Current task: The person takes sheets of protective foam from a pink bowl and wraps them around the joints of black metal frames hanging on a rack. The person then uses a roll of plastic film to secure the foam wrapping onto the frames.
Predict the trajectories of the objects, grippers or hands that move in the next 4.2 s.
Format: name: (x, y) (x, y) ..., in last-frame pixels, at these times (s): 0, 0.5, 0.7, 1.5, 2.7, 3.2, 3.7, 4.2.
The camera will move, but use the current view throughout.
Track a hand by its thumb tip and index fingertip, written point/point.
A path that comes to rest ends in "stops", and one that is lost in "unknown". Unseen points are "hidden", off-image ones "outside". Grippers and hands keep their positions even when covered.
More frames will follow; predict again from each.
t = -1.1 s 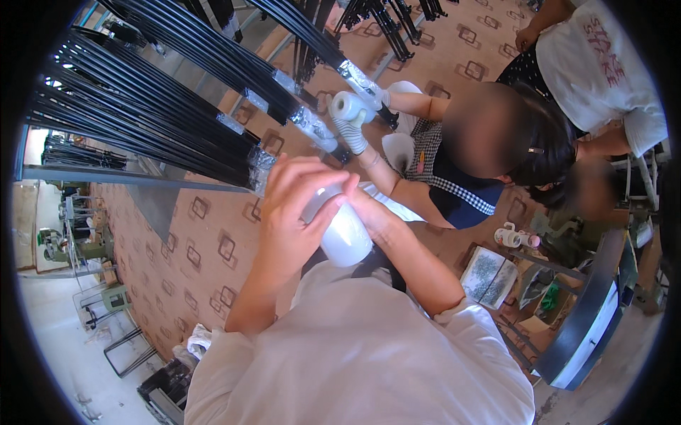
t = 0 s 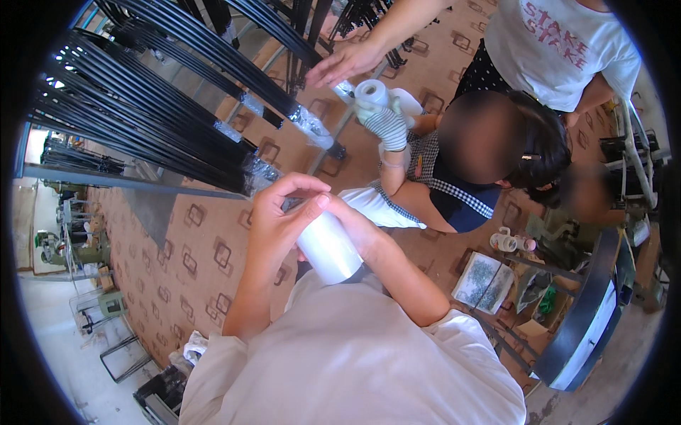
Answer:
roll of plastic film: (328, 244) (328, 250) (334, 250) (352, 254) (330, 242) (336, 247) (345, 180) (352, 153)
bundle of black metal frames: (236, 64) (236, 64) (236, 64) (270, 82) (277, 84) (278, 85) (279, 71) (279, 65)
left hand: (326, 200)/(325, 190) (319, 212)/(326, 206) (325, 211)/(333, 204) (305, 125)/(305, 127) (314, 114)/(311, 114) (315, 114)/(311, 111) (328, 128)/(323, 125) (334, 151)/(323, 133)
right hand: (320, 191)/(293, 208) (326, 205)/(302, 229) (333, 203)/(308, 228) (356, 212)/(329, 237) (336, 200)/(309, 228) (342, 207)/(317, 235) (344, 136)/(332, 154) (341, 118)/(343, 119)

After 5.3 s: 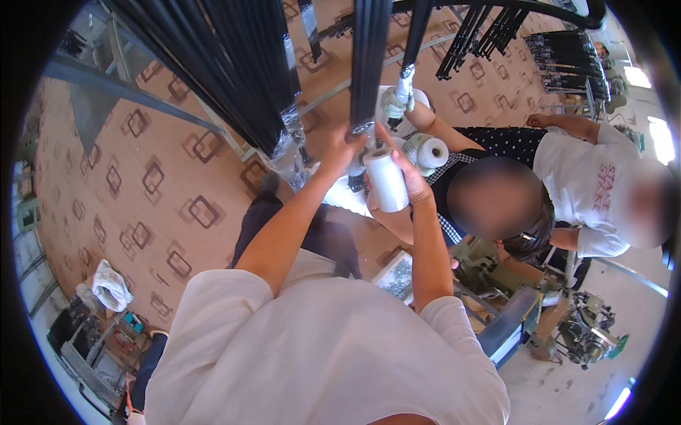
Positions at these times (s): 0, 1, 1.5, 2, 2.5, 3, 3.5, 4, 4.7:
roll of plastic film: (386, 180) (370, 200) (379, 144) (357, 183) (400, 151) (409, 162) (238, 252) (186, 157) (26, 194)
bundle of black metal frames: (368, 64) (324, 16) (324, 27) (345, 5) (345, 5) (345, 5) (345, 5) (345, 5) hidden
left hand: (367, 138)/(363, 127) (334, 140)/(333, 121) (328, 138)/(326, 119) (282, 125)/(306, 126) (340, 106)/(340, 89) (366, 158)/(371, 142) (180, 261)/(183, 243) (134, 237)/(145, 199) (53, 170)/(59, 159)
right hand: (401, 151)/(378, 129) (395, 169)/(356, 154) (406, 122)/(380, 99) (378, 162)/(347, 150) (435, 127)/(380, 102) (434, 143)/(395, 121) (292, 214)/(227, 158) (261, 128)/(207, 78) unknown

